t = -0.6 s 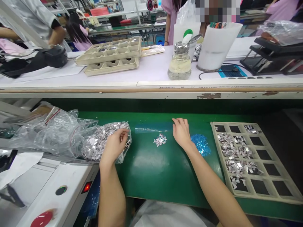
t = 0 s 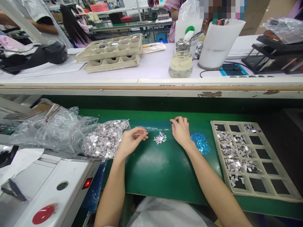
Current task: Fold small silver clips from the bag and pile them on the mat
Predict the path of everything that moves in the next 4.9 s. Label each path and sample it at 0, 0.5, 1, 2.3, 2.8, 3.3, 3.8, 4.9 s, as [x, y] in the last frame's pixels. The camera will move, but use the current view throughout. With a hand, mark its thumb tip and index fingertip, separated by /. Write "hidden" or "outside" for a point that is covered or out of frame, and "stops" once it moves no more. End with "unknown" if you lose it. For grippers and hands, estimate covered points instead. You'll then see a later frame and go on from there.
left hand: [147, 134]/[147, 133] [156, 136]/[153, 136] [158, 136]/[154, 137] [129, 141]/[130, 140] [127, 138]/[132, 136] [145, 132]/[145, 129] [156, 134]/[153, 132] [158, 137]/[157, 135]
right hand: [174, 125]/[170, 121] [174, 123]/[172, 122] [161, 128]/[160, 130] [164, 132]/[161, 127] [172, 125]/[169, 119] [174, 124]/[171, 124] [160, 129]/[159, 130] [161, 136]/[158, 133]

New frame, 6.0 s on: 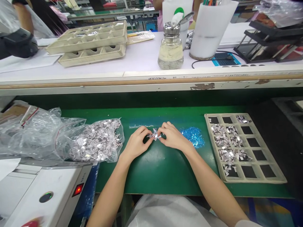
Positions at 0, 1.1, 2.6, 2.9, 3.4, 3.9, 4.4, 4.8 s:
left hand: [153, 137]/[153, 136] [153, 133]/[153, 134] [159, 137]/[160, 138] [160, 140]/[162, 140] [160, 141]/[161, 141] [159, 136]/[157, 136] [161, 139]/[159, 139] [161, 139]/[160, 139]
right hand: [160, 137]/[159, 137] [156, 133]/[155, 133] [164, 139]/[162, 139] [165, 139]/[163, 141] [165, 139]/[163, 141] [164, 140]/[160, 139] [165, 140]/[164, 142] [166, 139]/[165, 141]

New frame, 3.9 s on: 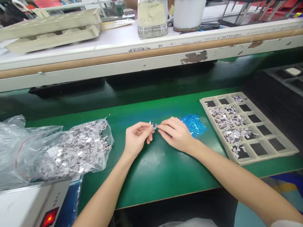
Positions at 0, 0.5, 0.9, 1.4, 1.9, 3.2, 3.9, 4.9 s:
small silver clip: [155, 127] [157, 130] [157, 130] [152, 129] [152, 128] [162, 151] stops
small silver clip: hidden hidden hidden hidden hidden [160, 131] [160, 134] [162, 138]
left hand: [155, 127]/[153, 128] [157, 129]/[156, 130] [158, 130]/[156, 130] [155, 127]/[153, 127] [153, 127]/[151, 127] [158, 134]/[160, 134] [159, 137]/[161, 135] [160, 137]/[161, 138]
right hand: [161, 130]/[157, 130] [162, 130]/[161, 133] [163, 129]/[162, 132] [177, 115]/[175, 118] [181, 119]/[177, 120] [162, 131]/[162, 131] [162, 134]/[161, 134] [164, 130]/[163, 134]

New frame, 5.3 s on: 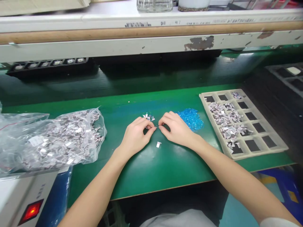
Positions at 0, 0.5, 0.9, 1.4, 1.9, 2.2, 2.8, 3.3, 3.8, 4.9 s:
small silver clip: [157, 127] [157, 127] [158, 128] [159, 128] [159, 128] [158, 125] [156, 125] [159, 131] [162, 143] [162, 143]
left hand: [155, 127]/[154, 129] [154, 127]/[154, 129] [155, 127]/[155, 130] [157, 128]/[156, 130] [157, 128]/[157, 128] [156, 126]/[157, 126] [155, 125]/[155, 124] [158, 131]/[160, 132] [152, 130]/[155, 130] [150, 126]/[152, 126]
right hand: [161, 125]/[161, 128] [161, 127]/[163, 131] [160, 127]/[160, 129] [162, 127]/[162, 130] [162, 127]/[162, 130] [162, 125]/[159, 126] [160, 124]/[158, 127] [170, 114]/[170, 119] [175, 112]/[171, 114] [160, 124]/[156, 124]

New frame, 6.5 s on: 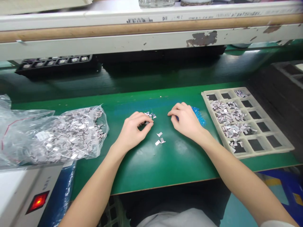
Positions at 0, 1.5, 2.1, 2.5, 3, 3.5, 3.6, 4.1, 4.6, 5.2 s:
small silver clip: hidden [154, 122] [155, 124] [156, 124] [159, 125] [161, 124] [161, 125] [160, 124] [159, 123] [156, 122]
left hand: [153, 124]/[154, 125] [152, 123]/[152, 123] [157, 124]/[154, 123] [157, 124]/[154, 123] [157, 127]/[159, 128] [157, 127]/[162, 129] [157, 128]/[162, 129] [157, 128]/[161, 127] [157, 126]/[158, 129] [153, 123]/[155, 126]
right hand: [173, 115]/[168, 118] [160, 124]/[155, 121] [160, 124]/[159, 127] [160, 124]/[158, 126] [163, 125]/[160, 128] [163, 125]/[162, 128] [163, 125]/[163, 128] [162, 124]/[163, 128] [162, 123]/[161, 127] [160, 123]/[158, 125]

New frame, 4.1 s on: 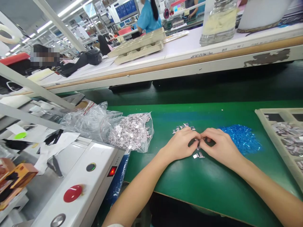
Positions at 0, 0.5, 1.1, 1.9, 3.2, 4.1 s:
small silver clip: [200, 138] [199, 137] [197, 136] [200, 133] stops
left hand: [197, 141]/[201, 141] [197, 139]/[197, 143] [193, 136]/[196, 139] [197, 135]/[201, 134] [199, 136]/[205, 134] [198, 136]/[205, 134]

